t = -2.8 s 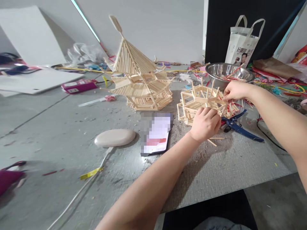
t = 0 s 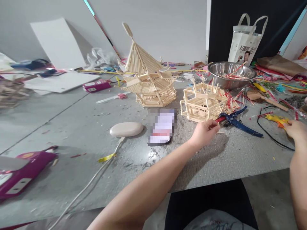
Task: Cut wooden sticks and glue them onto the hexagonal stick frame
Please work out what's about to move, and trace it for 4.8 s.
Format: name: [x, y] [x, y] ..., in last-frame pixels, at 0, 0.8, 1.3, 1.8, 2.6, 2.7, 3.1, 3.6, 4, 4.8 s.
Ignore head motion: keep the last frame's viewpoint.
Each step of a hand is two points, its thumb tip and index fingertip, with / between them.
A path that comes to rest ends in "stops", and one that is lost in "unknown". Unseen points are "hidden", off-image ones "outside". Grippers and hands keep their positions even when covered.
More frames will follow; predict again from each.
yellow hot glue gun: [280, 121] [260, 92] [242, 111] [238, 113] stops
short wooden stick: [215, 125] [212, 117] [214, 117] [213, 116] stops
left hand: [219, 128]/[217, 130] [216, 117]/[214, 122] [215, 118]/[214, 123] [215, 118]/[215, 123] [212, 116]/[213, 120] stops
right hand: [282, 125]/[284, 125] [264, 95]/[263, 97] [239, 119]/[238, 118] [234, 122]/[231, 120] [239, 117]/[236, 119] [239, 117]/[237, 119] [239, 117]/[237, 121] stops

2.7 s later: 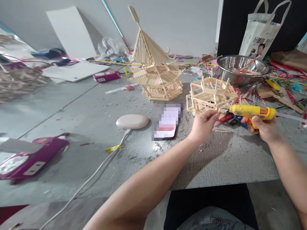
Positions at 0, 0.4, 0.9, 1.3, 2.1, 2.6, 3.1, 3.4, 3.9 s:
yellow hot glue gun: [253, 113] [253, 113] [252, 114] [252, 114] [252, 114] [266, 103] [256, 83] [252, 81] [252, 81]
right hand: [251, 117]/[247, 118] [251, 116]/[247, 121] [250, 117]/[247, 122] [250, 117]/[248, 122] [250, 118]/[248, 123] [263, 106]/[260, 109] [250, 90]/[256, 97] [247, 88]/[252, 93] [248, 89]/[253, 92]

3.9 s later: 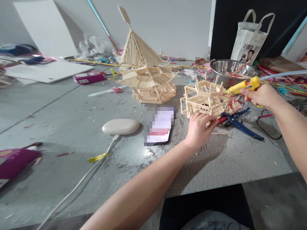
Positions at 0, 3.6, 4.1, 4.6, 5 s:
yellow hot glue gun: [245, 87] [267, 110] [267, 107] [268, 105] [273, 106]
right hand: [241, 92]/[245, 95] [272, 106]/[264, 112] unknown

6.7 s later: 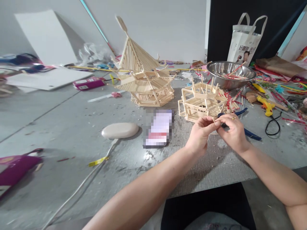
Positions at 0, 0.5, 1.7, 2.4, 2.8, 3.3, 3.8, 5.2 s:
short wooden stick: [216, 121] [227, 97] [221, 95] stops
left hand: [221, 124]/[214, 122] [211, 123]/[213, 115] [208, 123]/[211, 118] [208, 122]/[210, 116] [209, 121]/[210, 117] [208, 121]/[210, 110] [208, 121]/[211, 107] [208, 121]/[211, 107]
right hand: [217, 124]/[215, 125] [232, 98]/[231, 101] [226, 96]/[226, 97] [227, 95]/[226, 96] [227, 95]/[226, 96] [227, 96]/[225, 98] stops

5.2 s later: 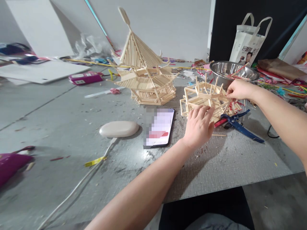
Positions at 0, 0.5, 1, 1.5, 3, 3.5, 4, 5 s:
wooden stick pagoda with pointed roof: [145, 74] [145, 74] [145, 74] [145, 74] [145, 74] [145, 74] [147, 74] [152, 65]
left hand: [212, 122]/[215, 108] [212, 121]/[214, 108] [212, 122]/[215, 108] [212, 121]/[215, 108] [211, 124]/[214, 109] [177, 99]/[174, 90] [159, 95]/[154, 91] [159, 79]/[159, 70]
right hand: [229, 97]/[228, 99] [229, 96]/[228, 98] [229, 96]/[228, 99] [227, 96]/[225, 97] [233, 97]/[229, 100] [236, 104]/[234, 101] [232, 106]/[230, 104] [229, 108]/[230, 108]

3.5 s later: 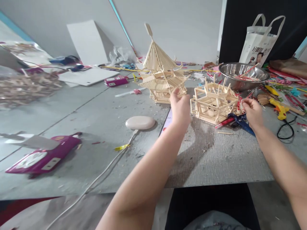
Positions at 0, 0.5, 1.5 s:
wooden stick pagoda with pointed roof: [162, 76] [163, 76] [168, 68]
left hand: [188, 97]/[185, 89] [172, 95]/[168, 91] [173, 80]/[173, 72]
right hand: [243, 103]/[242, 101] [240, 105]/[238, 104] [236, 107]/[237, 107]

